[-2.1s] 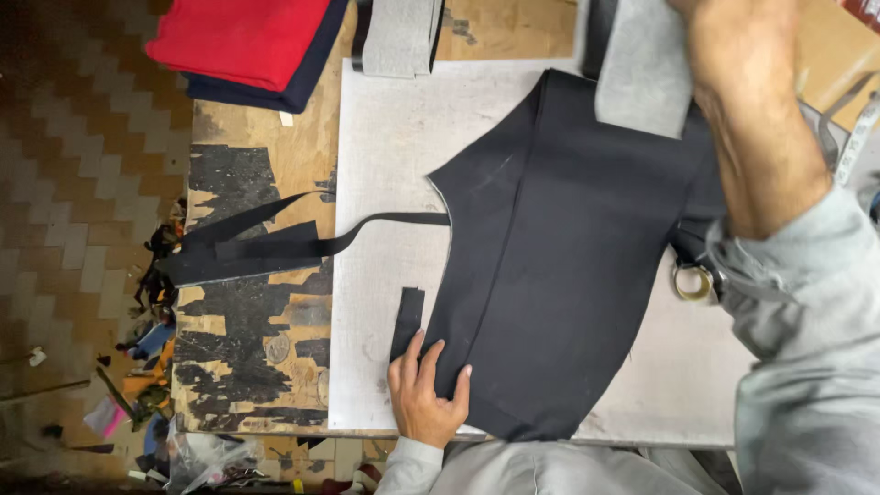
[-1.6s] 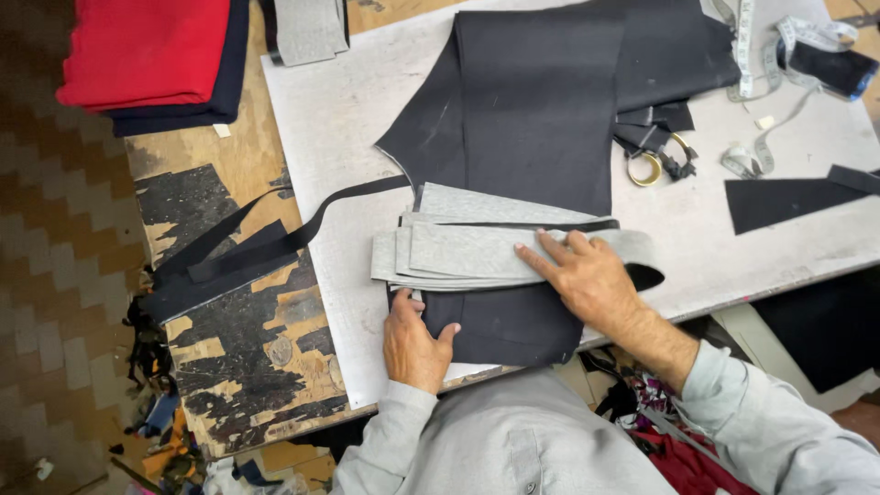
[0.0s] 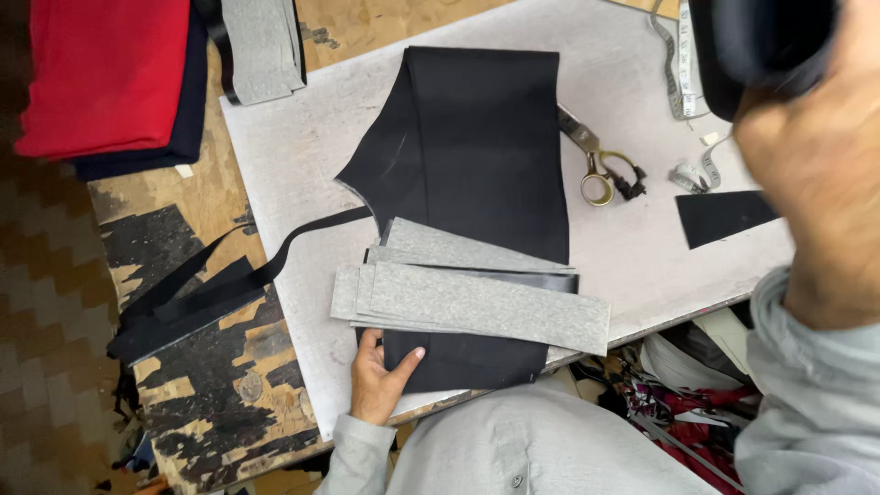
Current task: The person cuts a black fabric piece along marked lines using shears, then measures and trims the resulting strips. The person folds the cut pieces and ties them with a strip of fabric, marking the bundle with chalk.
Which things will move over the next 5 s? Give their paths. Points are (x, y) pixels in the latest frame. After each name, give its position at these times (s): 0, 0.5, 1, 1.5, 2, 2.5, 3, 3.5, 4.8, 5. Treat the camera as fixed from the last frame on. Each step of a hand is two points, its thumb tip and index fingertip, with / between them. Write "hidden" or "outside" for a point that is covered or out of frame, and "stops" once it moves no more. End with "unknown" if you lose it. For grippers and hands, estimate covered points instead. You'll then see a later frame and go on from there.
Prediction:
large black fabric panel: (467, 193) (461, 183) (465, 193) (468, 164) (473, 146) (476, 114) (472, 66) (462, 62) (509, 208) (473, 232)
stack of grey fabric strips: (467, 292) (467, 292) (349, 285) (588, 257) (585, 210) (357, 144) (610, 53) (343, 8) (440, 84) (555, 334)
stack of smaller black fabric pieces: (763, 48) (477, 286) (469, 242) (506, 194) (485, 161) hidden hidden hidden hidden hidden
thin black fabric tie strip: (282, 250) (282, 250) (282, 250) (282, 250) (282, 250) (282, 250) (282, 250) (282, 250) (433, 307) (436, 258)
left hand: (418, 351)/(400, 327) (423, 360)/(412, 340) (474, 358)/(439, 327) (470, 286)/(463, 241) (467, 255)/(470, 190) (477, 200)/(467, 144) (475, 118)/(456, 119) (450, 45)/(436, 48) (475, 257)/(479, 253) (463, 253)/(445, 241)
right hand: (734, 144)/(748, 28) (477, 418)/(474, 321) (494, 293)/(498, 281) (476, 299)/(488, 230) (482, 257)/(496, 187) (486, 198)/(492, 136) (476, 78)/(496, 45) (478, 113)/(502, 52) (536, 282)/(516, 226) (477, 256)/(491, 234)

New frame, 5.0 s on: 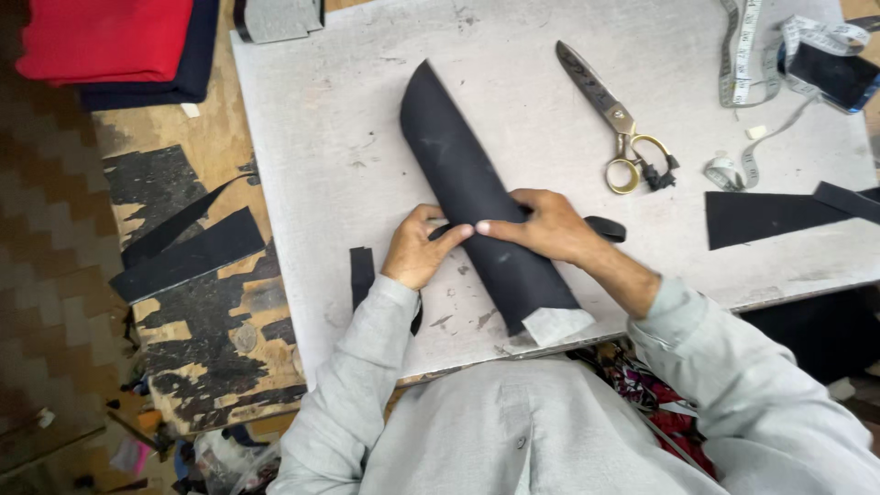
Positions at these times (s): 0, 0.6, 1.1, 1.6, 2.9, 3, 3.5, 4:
thin black fabric tie strip: (443, 231) (522, 171) (482, 225) (507, 195) (458, 187) (456, 186) (472, 186) (477, 177)
left hand: (471, 230)/(454, 214) (437, 222)/(429, 203) (487, 195)/(491, 195) (451, 184)/(480, 182) (457, 179)/(467, 185) (453, 182)/(466, 183) (441, 186)/(439, 176) (488, 190)/(460, 152)
right hand: (486, 235)/(503, 211) (528, 133)/(528, 128) (480, 193)/(470, 182) (514, 209)/(517, 195) (475, 217)/(475, 203) (471, 206)/(478, 202) (504, 198)/(514, 194) (490, 192)/(479, 181)

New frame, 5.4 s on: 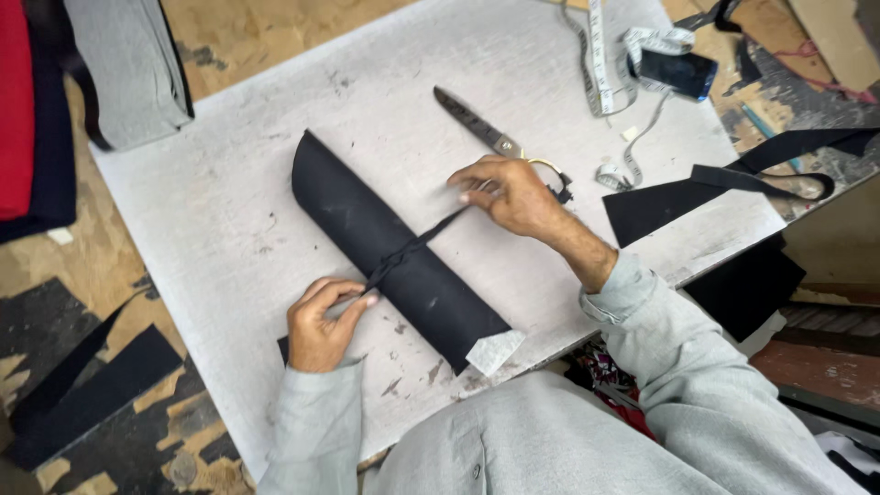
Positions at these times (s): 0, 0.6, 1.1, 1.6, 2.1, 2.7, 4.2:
large black fabric panel: (396, 258) (405, 251) (396, 256) (399, 256) (394, 244) (399, 245) (550, 203)
stack of grey fabric strips: (495, 352) (492, 350) (488, 351) (492, 348) (492, 348) (499, 345) (471, 86)
thin black fabric tie strip: (399, 257) (341, 282) (341, 282) (341, 282) (341, 282) (341, 282) (592, 235)
white tailor's chalk: (628, 133) (623, 128) (363, 194) (383, 229) (402, 281) (423, 268) (483, 246)
left hand: (369, 297)/(360, 283) (352, 186)/(298, 160) (347, 180)/(310, 167) (347, 181)/(313, 168) (347, 181)/(312, 166) (345, 180)/(310, 165) (326, 299)/(275, 278)
right hand: (474, 193)/(464, 181) (610, 133)/(617, 129) (362, 200)/(365, 190) (393, 237)/(391, 227) (415, 283)/(410, 281) (425, 264)/(428, 268) (583, 319)/(589, 243)

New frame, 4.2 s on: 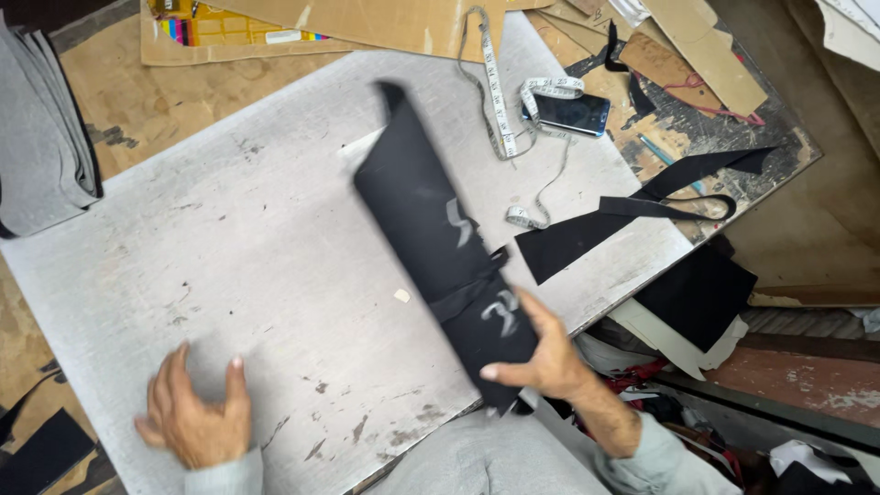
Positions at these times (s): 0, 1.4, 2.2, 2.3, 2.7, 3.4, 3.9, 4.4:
large black fabric panel: (443, 254) (710, 15) stops
stack of grey fabric strips: (360, 148) (761, 108) stops
thin black fabric tie strip: (467, 289) (711, 11) stops
white measuring tape: (516, 131) (501, 120) (588, 156) (600, 90) (622, 122) stops
blue smartphone: (568, 111) (568, 111) (568, 111) (568, 111) (568, 111) (568, 111) (554, 110) (597, 44)
short black fabric scrap: (199, 418) (199, 418) (199, 418) (199, 418) (220, 429) (304, 481) stops
long tapered black fabric offcut: (577, 238) (577, 238) (577, 238) (577, 238) (577, 238) (577, 238) (597, 226) (603, 223)
narrow looped black fabric strip: (664, 209) (664, 209) (664, 209) (664, 209) (664, 209) (673, 222) (585, 294) (582, 295)
left hand: (242, 366)/(189, 350) (256, 391)/(212, 399) (256, 393)/(211, 396) (255, 394)/(212, 398) (230, 417)/(206, 411) (451, 339)/(451, 330) (567, 279)/(570, 248) (558, 268)/(548, 224)
right hand: (490, 367)/(498, 286) (475, 95)/(465, 78) (597, 104)/(591, 109) (614, 15)/(608, 22) (608, 223)/(596, 191) (576, 247)/(575, 247) (570, 140)/(575, 69) (598, 72)/(629, 18)

